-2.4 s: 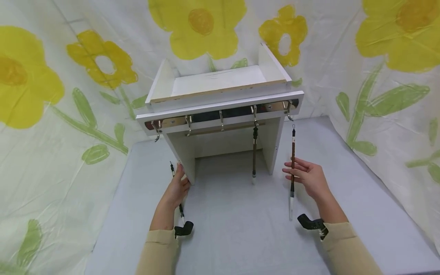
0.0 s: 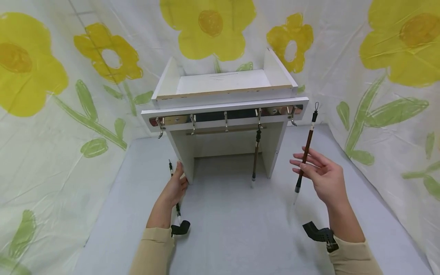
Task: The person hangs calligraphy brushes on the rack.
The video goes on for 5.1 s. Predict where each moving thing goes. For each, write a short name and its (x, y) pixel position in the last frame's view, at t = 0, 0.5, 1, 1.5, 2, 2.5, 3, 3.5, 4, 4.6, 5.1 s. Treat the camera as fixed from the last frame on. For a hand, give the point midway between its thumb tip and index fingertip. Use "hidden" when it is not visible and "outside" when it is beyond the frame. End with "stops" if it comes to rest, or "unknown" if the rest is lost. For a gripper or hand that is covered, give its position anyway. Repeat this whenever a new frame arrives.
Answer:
reddish-brown calligraphy brush: (306, 154) (309, 151) (309, 150) (304, 152) (294, 155) (280, 157) (273, 160) (263, 162) (258, 163) (248, 167) (241, 172)
right hand: (299, 155) (301, 154) (301, 155) (296, 157) (287, 160) (273, 162) (266, 166) (256, 168) (251, 169) (242, 173) (235, 177)

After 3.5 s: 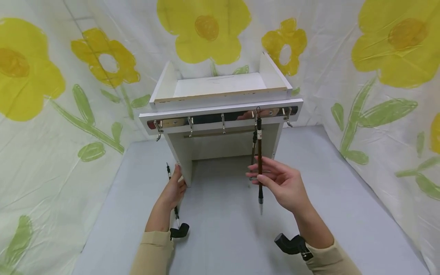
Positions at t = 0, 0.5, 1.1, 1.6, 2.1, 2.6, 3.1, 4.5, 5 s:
reddish-brown calligraphy brush: (260, 163) (256, 163) (246, 168) (239, 173) (236, 176) (235, 179) (234, 179) (230, 170) (229, 164)
right hand: (253, 169) (249, 169) (239, 174) (233, 178) (230, 182) (228, 184) (228, 182) (223, 178) (223, 173)

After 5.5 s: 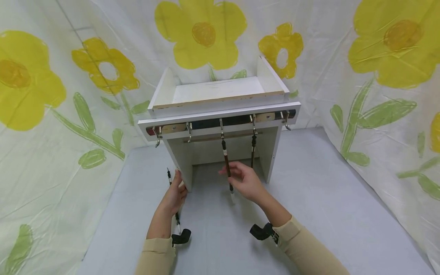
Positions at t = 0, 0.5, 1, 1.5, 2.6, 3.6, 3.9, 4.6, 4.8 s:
right hand: (222, 174) (227, 167) (235, 166) (259, 158) (274, 158) (268, 164) stops

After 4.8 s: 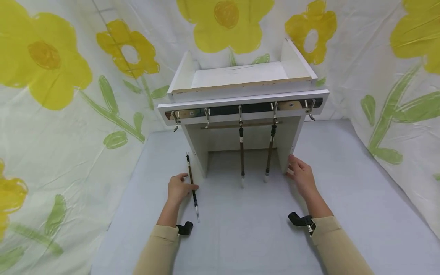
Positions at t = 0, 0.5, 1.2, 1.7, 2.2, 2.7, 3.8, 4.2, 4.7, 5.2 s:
brown calligraphy brush: (192, 185) (188, 184) (182, 179) (178, 176) (180, 175) (179, 175) (177, 172) (175, 170) stops
left hand: (189, 180) (185, 182) (179, 176) (177, 174) (179, 172) (178, 172) (177, 170) stops

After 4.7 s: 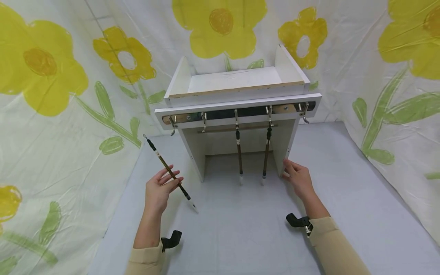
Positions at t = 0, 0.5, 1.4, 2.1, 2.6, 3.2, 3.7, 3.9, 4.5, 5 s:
brown calligraphy brush: (171, 173) (172, 172) (174, 170) (181, 169) (190, 169) (194, 169) (199, 167) (199, 166) (203, 164) (204, 165)
left hand: (174, 172) (175, 172) (179, 174) (186, 173) (194, 175) (197, 175) (201, 174) stops

